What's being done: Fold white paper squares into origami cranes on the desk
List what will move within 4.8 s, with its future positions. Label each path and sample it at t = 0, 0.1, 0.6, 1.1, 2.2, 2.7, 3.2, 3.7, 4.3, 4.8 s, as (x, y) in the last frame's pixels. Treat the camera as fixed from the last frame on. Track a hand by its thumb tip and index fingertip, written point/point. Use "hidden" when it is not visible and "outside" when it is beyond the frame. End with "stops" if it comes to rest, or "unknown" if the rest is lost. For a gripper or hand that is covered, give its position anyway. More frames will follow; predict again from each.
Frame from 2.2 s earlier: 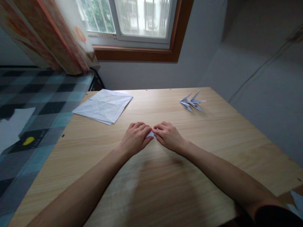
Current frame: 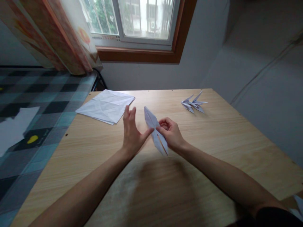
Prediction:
partly folded white paper crane: (156, 131) (155, 129) (153, 126) (154, 127) (148, 124) (147, 127) (150, 127) (151, 132) (157, 132) (156, 130)
left hand: (151, 127)/(136, 107) (151, 126)/(132, 106) (153, 128)/(143, 124) (155, 130)/(145, 122) (153, 130)/(153, 131) (155, 132)/(156, 130) (156, 130)/(157, 131) (154, 128)/(152, 127) (156, 132)/(150, 126) (152, 133)/(153, 126)
right hand: (155, 127)/(158, 125) (156, 127)/(159, 124) (156, 128)/(160, 123) (156, 128)/(159, 123) (157, 132)/(154, 133) (159, 134)/(151, 132) (157, 128)/(157, 126) (153, 130)/(155, 127) (160, 124)/(164, 120) (163, 130)/(157, 127)

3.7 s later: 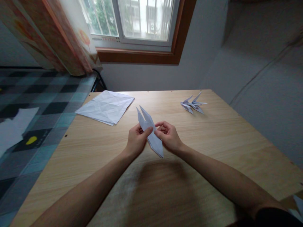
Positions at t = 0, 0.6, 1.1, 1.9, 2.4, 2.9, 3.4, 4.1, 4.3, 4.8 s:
partly folded white paper crane: (151, 132) (156, 133) (156, 131) (155, 132) (154, 134) (155, 135) (153, 138) (154, 145) (154, 145) (157, 131)
left hand: (154, 129)/(152, 128) (156, 133)/(150, 126) (152, 134)/(153, 127) (155, 132)/(151, 132) (155, 132)/(147, 120) (155, 132)/(151, 128) (152, 128)/(149, 131) (147, 124)/(147, 132) (147, 123)/(146, 132) (159, 135)/(155, 129)
right hand: (153, 131)/(155, 128) (160, 124)/(164, 121) (163, 131)/(157, 128) (155, 132)/(158, 133) (155, 132)/(159, 129) (155, 130)/(158, 132) (152, 135)/(156, 136) (151, 142)/(154, 144) (151, 144)/(151, 141) (155, 134)/(156, 130)

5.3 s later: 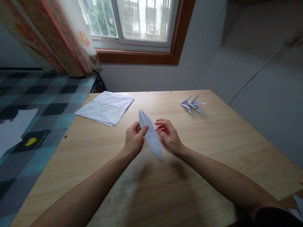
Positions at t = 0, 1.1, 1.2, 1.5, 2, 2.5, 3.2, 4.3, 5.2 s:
partly folded white paper crane: (150, 134) (154, 125) (155, 123) (155, 124) (152, 128) (150, 132) (154, 126) (156, 131) (154, 132)
left hand: (149, 126)/(146, 124) (155, 135)/(152, 131) (155, 133)/(151, 133) (156, 133)/(148, 134) (154, 131)/(150, 133) (152, 129)/(149, 133) (158, 136)/(156, 135) (156, 136)/(158, 133) (154, 133)/(153, 133)
right hand: (158, 131)/(155, 126) (155, 134)/(156, 132) (155, 133)/(158, 135) (154, 133)/(161, 130) (154, 133)/(155, 129) (151, 139)/(155, 136) (152, 137)/(158, 134) (156, 134)/(160, 135) (157, 133)/(161, 134)

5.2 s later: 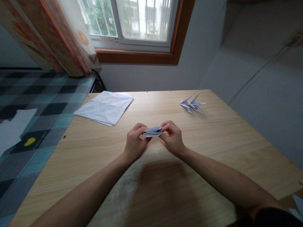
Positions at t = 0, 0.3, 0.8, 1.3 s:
right hand: (156, 133)/(160, 134) (156, 133)/(159, 127) (162, 129)/(161, 126) (159, 133)/(163, 120)

